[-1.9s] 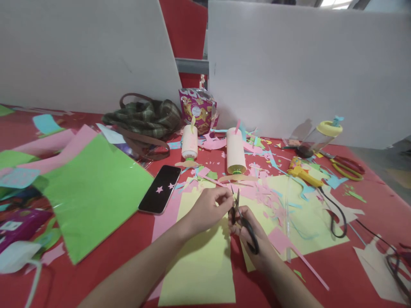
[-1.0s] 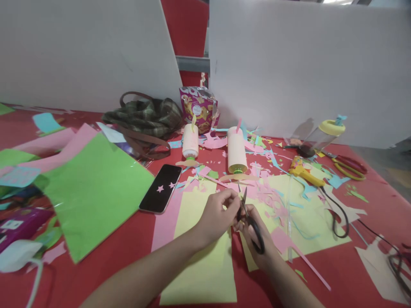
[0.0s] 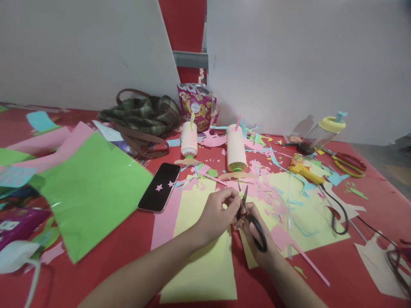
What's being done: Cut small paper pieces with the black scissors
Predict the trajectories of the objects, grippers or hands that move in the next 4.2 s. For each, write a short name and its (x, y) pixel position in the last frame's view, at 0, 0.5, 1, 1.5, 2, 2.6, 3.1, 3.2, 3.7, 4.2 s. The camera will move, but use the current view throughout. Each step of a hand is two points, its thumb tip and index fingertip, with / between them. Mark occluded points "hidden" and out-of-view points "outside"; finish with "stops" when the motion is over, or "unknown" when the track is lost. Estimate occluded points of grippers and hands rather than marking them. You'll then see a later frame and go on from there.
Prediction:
black scissors: (247, 213) (246, 212) (246, 213) (245, 214) (242, 215) (238, 215) (236, 220) (235, 220) (244, 212) (245, 211)
tiny yellow paper cutout: (241, 196) (240, 195) (240, 195) (241, 196) (237, 198) (232, 198) (228, 199) (227, 199) (228, 214) (231, 223)
left hand: (241, 198)/(240, 209) (239, 199)/(238, 209) (241, 198)/(240, 210) (240, 199)/(238, 210) (233, 199)/(232, 208) (229, 199)/(226, 208) (223, 200)/(218, 210) (222, 201)/(217, 210) (223, 212)/(219, 220) (226, 224)/(223, 233)
right hand: (251, 222)/(243, 217) (251, 222)/(244, 219) (251, 222)/(244, 219) (250, 225)/(243, 221) (244, 224)/(241, 222) (242, 229)/(239, 223) (236, 231)/(238, 224) (237, 231)/(237, 222) (235, 226)/(246, 212) (233, 223)/(246, 210)

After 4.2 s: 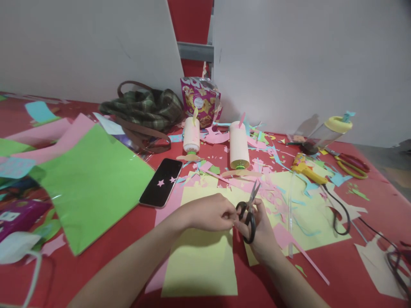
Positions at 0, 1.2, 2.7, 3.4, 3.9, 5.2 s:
black scissors: (248, 209) (249, 207) (243, 213) (239, 216) (241, 215) (257, 206)
tiny yellow paper cutout: (234, 221) (235, 214) (239, 195) (233, 198) (231, 201) (241, 217)
left hand: (229, 221)/(226, 230) (233, 206)/(228, 214) (237, 196)/(232, 206) (228, 198)/(226, 208) (226, 201)/(222, 210) (238, 216)/(236, 228)
right hand: (235, 221)/(248, 208) (239, 217)/(250, 207) (249, 222)/(243, 216) (243, 226)/(241, 221) (242, 224)/(244, 218) (242, 213)/(255, 207)

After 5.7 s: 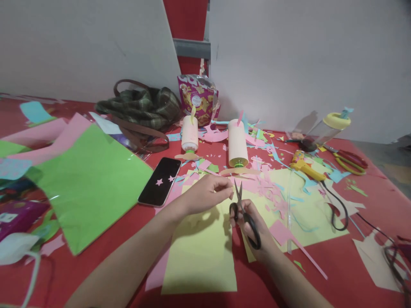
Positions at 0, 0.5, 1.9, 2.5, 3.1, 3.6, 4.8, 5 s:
black scissors: (241, 210) (241, 211) (239, 214) (251, 204) (251, 206) (255, 204) (242, 210) (243, 210)
tiny yellow paper cutout: (234, 190) (236, 193) (233, 195) (234, 214) (236, 216) (240, 212) (237, 187) (238, 189)
left hand: (231, 190)/(227, 201) (232, 196)/(231, 205) (230, 196)/(225, 205) (229, 215)/(223, 222) (233, 215)/(231, 225) (236, 211)/(236, 219) (236, 188)/(236, 197) (236, 190)/(237, 199)
right hand: (246, 224)/(242, 215) (246, 226)/(242, 215) (240, 224)/(241, 217) (239, 217)/(251, 206) (237, 217)/(249, 206) (240, 212)/(253, 204) (245, 221)/(243, 206) (246, 220)/(243, 205)

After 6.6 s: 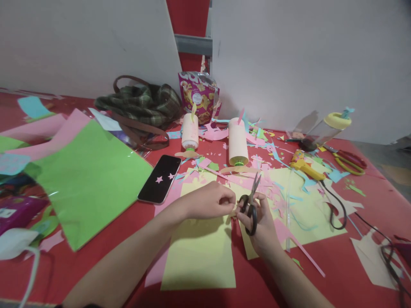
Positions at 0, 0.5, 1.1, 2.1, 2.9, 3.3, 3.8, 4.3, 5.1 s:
black scissors: (250, 204) (250, 204) (253, 202) (238, 214) (236, 215) (244, 205) (247, 203) (243, 207) (241, 208)
tiny yellow paper cutout: (235, 210) (235, 215) (239, 209) (232, 195) (226, 197) (229, 205) (234, 209) (223, 206) hidden
left hand: (229, 207)/(229, 215) (231, 213)/(229, 223) (236, 208)/(233, 218) (229, 194)/(225, 203) (223, 195)/(221, 204) (225, 201)/(225, 209) (231, 212)/(224, 218) (220, 202)/(220, 209) (193, 187)/(191, 184)
right hand: (238, 213)/(252, 201) (237, 214)/(251, 201) (242, 210)/(254, 202) (236, 225)/(240, 213) (230, 225)/(240, 216) (236, 215)/(248, 206) (236, 212)/(250, 203) (233, 216)/(246, 206) (233, 217)/(245, 206)

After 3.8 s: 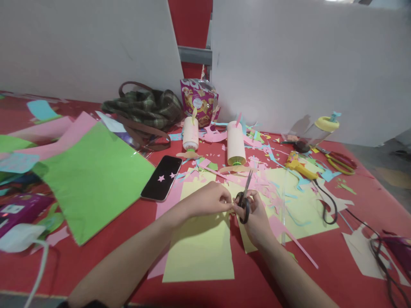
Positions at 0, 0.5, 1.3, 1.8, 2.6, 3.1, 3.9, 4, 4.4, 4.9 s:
tiny yellow paper cutout: (232, 204) (222, 202) hidden hidden hidden hidden hidden hidden hidden hidden
yellow paper scrap: hidden hidden hidden hidden (207, 198) (214, 202) (225, 206) stops
left hand: (229, 207)/(223, 212) (219, 198)/(219, 205) (193, 185)/(191, 183) (194, 190)/(191, 195) (202, 205)/(202, 202) (208, 189)/(204, 191) (222, 202)/(219, 202) (223, 204)/(219, 203) (222, 202)/(217, 201) (228, 210)/(219, 203)

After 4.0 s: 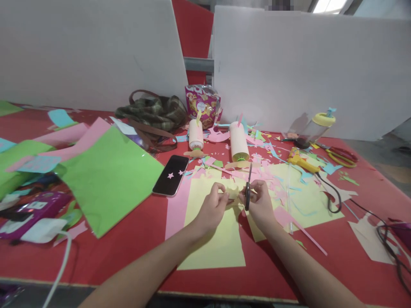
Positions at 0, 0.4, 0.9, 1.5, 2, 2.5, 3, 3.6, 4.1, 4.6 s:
black scissors: (248, 188) (247, 190) (246, 189) (244, 192) (247, 190) (245, 192) (235, 201) (234, 205) stops
yellow paper scrap: (232, 196) (232, 194) (233, 196) (229, 195) (233, 195) (233, 204) (220, 191) (225, 196) stops
left hand: (231, 193)/(227, 194) (229, 192)/(225, 192) (236, 198)/(227, 194) (234, 200)/(225, 190) (233, 199)/(229, 190) (237, 203)/(233, 217) (217, 178)/(216, 192) (226, 189)/(224, 201) (227, 189)/(224, 203) (226, 188)/(220, 200)
right hand: (240, 198)/(251, 189) (240, 197)/(251, 188) (241, 198)/(250, 190) (239, 202)/(247, 192) (238, 200)/(248, 189) (236, 202)/(245, 190) (240, 208)/(238, 201) (233, 212)/(235, 204) stops

